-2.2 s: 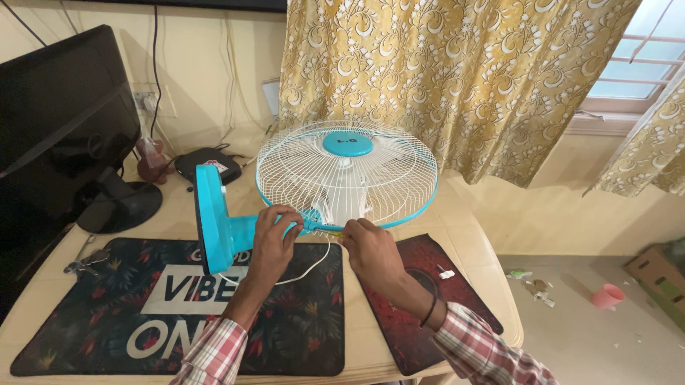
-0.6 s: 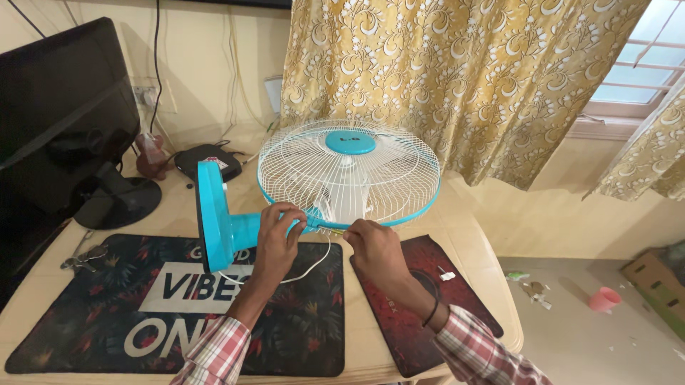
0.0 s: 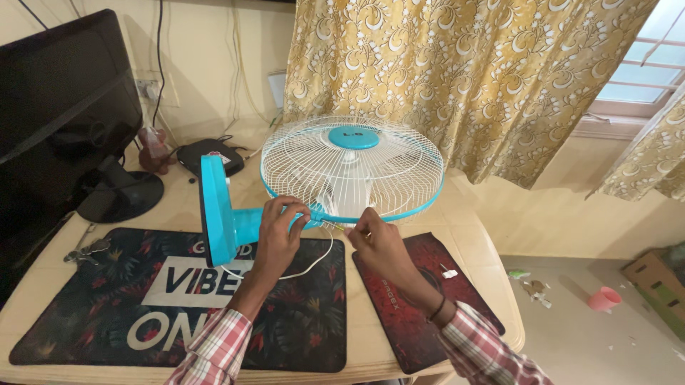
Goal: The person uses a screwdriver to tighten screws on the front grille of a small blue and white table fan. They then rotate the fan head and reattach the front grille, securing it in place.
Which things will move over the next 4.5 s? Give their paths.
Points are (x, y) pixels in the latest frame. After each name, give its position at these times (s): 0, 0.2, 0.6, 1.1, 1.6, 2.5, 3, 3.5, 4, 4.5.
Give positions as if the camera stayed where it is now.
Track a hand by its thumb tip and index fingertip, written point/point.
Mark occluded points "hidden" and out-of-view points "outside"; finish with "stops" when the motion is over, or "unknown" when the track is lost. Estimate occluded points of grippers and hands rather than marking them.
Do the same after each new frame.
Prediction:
right hand: (347, 230)/(362, 229) (354, 235)/(359, 227) (356, 247)/(349, 227) (348, 226)/(350, 234) (356, 239)/(360, 228) (348, 228)/(352, 232) (350, 229)/(354, 239) (367, 242)/(353, 217) (350, 237)/(352, 235) (352, 235)/(357, 234)

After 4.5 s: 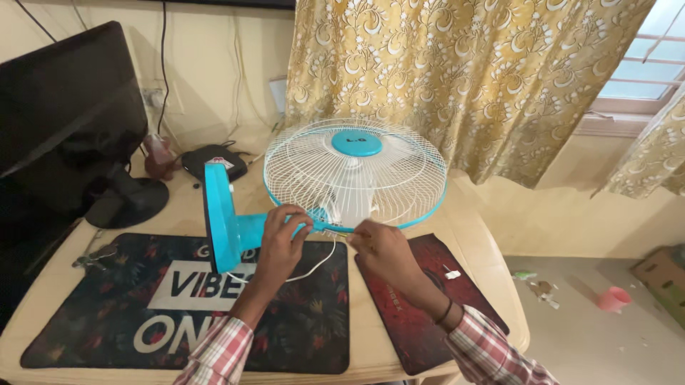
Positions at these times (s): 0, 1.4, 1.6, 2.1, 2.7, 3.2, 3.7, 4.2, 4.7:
yellow screwdriver: (350, 240) (346, 239) (345, 242) (370, 252) (399, 267) (456, 256) (410, 266) (459, 236) (447, 241)
left hand: (310, 228)/(307, 222) (309, 229)/(306, 223) (309, 230)/(306, 224) (313, 234)/(309, 221) (317, 239)/(316, 234) (302, 239)/(303, 223) (307, 242)/(301, 220) (311, 236)/(291, 231) (323, 202)/(283, 224)
right hand: (352, 241)/(357, 239) (346, 236)/(352, 239) (347, 237)/(353, 242) (365, 258)/(371, 252) (394, 273)/(394, 269) (445, 244)/(448, 235) (400, 255)/(401, 245) (447, 224)/(456, 213) (434, 230)/(445, 217)

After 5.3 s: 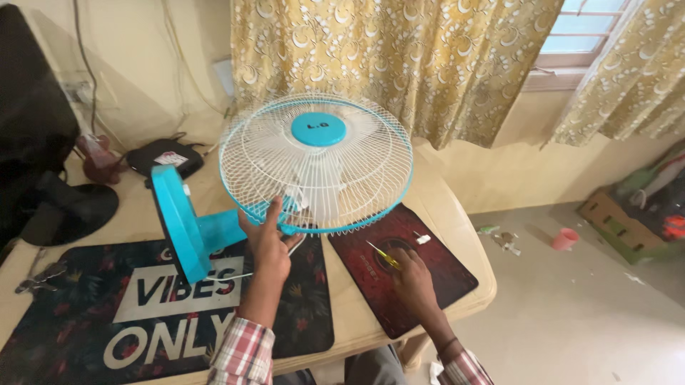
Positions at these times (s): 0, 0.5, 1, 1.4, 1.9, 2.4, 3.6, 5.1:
blue and white table fan: (291, 187) (292, 191) (292, 189) (294, 188) (297, 193) (298, 198) (316, 215) (299, 201)
white wire front grille: (317, 149) (319, 152) (318, 150) (322, 149) (321, 152) (326, 156) (347, 173) (272, 162)
blue grille rim ring: (316, 166) (318, 168) (316, 167) (321, 167) (321, 169) (321, 173) (345, 195) (311, 164)
left hand: (279, 202)/(242, 205) (279, 205)/(249, 215) (281, 208)/(252, 216) (279, 224)/(254, 224) (290, 250)/(279, 230) (285, 219)/(283, 203) (295, 230)/(293, 223) (306, 242)/(284, 216)
right hand: (396, 268)/(393, 253) (387, 253)/(391, 247) (401, 243)/(416, 227) (373, 199)/(392, 193) (372, 203)/(367, 196) (376, 216)/(368, 208) (410, 230)/(407, 220) (379, 193)/(395, 177)

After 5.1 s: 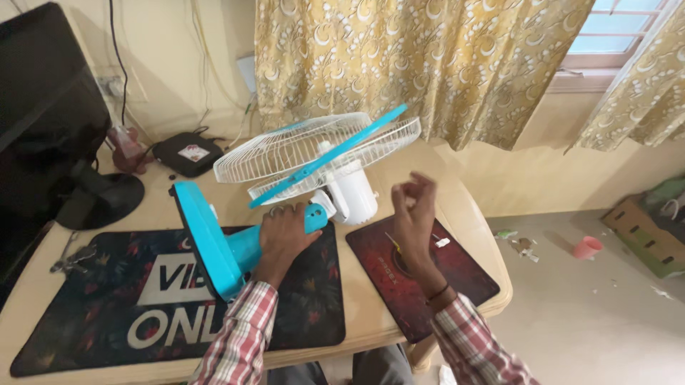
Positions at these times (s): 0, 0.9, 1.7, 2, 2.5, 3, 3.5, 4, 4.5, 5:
blue and white table fan: (316, 192) (315, 192) (322, 203) (322, 202) (325, 207) stops
blue grille rim ring: (329, 156) (331, 160) (353, 192) (350, 205) (345, 218) (350, 219) (350, 220) (347, 219) (352, 223) (347, 224)
left hand: (320, 233)/(300, 207) (320, 235)/(299, 211) (317, 237)/(308, 202) (316, 236)/(306, 210) (298, 242)/(280, 211) (254, 251)/(252, 249) (323, 259)/(312, 242) (322, 256)/(312, 241) (332, 270)/(330, 253) (323, 269)/(319, 250)
right hand: (395, 186)/(411, 171) (366, 158)/(370, 141) (381, 215)/(390, 196) (374, 237)/(383, 219) (374, 253)/(383, 233) (379, 255)/(385, 232) (380, 252)/(386, 230) (416, 247)/(444, 223) (424, 268)/(429, 263) (407, 255)/(406, 252)

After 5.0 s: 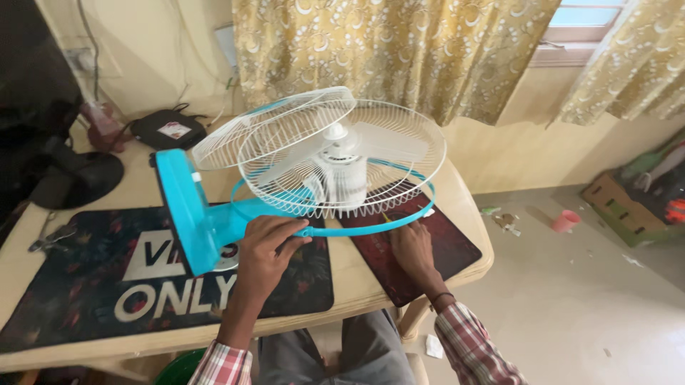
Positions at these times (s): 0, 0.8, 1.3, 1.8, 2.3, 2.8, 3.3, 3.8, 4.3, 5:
yellow screwdriver: (390, 222) (313, 257) (301, 254) (299, 250) (297, 236) (320, 239) (342, 249) (340, 242) (341, 235) (336, 228)
left hand: (310, 241)/(305, 222) (276, 231)/(267, 220) (277, 234)/(267, 221) (283, 236)/(274, 223) (280, 228)/(274, 221) (290, 231)/(283, 219) (294, 227)/(288, 212) (296, 230)/(294, 214) (298, 227)/(302, 213) (298, 221)/(300, 209)
right hand: (393, 229)/(392, 226) (342, 256)/(334, 239) (329, 250)/(323, 235) (327, 248)/(318, 231) (336, 242)/(313, 223) (342, 239)/(338, 222) (353, 248)/(349, 231) (353, 225)/(354, 236) (348, 227)/(347, 228) (353, 247)/(335, 225)

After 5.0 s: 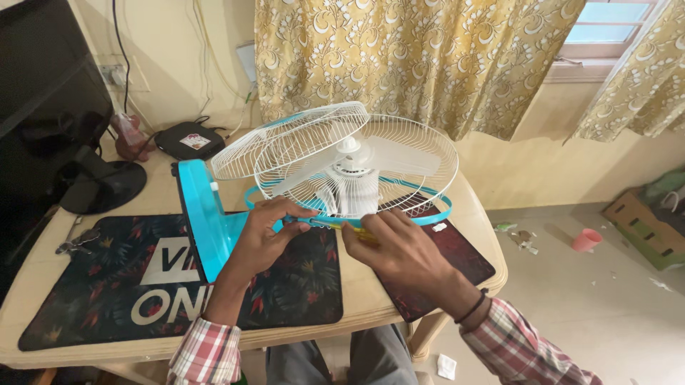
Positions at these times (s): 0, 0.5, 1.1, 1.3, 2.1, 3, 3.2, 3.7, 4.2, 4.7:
yellow screwdriver: (345, 227) (357, 222) (366, 221) (364, 223) (366, 228) (368, 219) (366, 219) (372, 214) (367, 214) (373, 212)
blue grille rim ring: (348, 201) (358, 204) (357, 203) (355, 202) (360, 198) (361, 194) (359, 192) (363, 195) (356, 189) (357, 193)
left hand: (311, 228)/(314, 216) (318, 227)/(316, 212) (317, 219)/(310, 211) (322, 221)/(315, 210) (315, 218)/(313, 212) (317, 216)/(311, 213) (317, 216)/(312, 209) (324, 222)/(320, 216) (318, 214)/(314, 206) (319, 217)/(316, 209)
right hand: (364, 252)/(346, 231) (373, 238)/(365, 217) (375, 239)/(360, 220) (371, 240)/(364, 223) (372, 244)/(377, 229) (374, 232)/(373, 217) (382, 235)/(372, 214) (382, 228)/(370, 217) (382, 230)/(374, 205) (377, 227)/(370, 214)

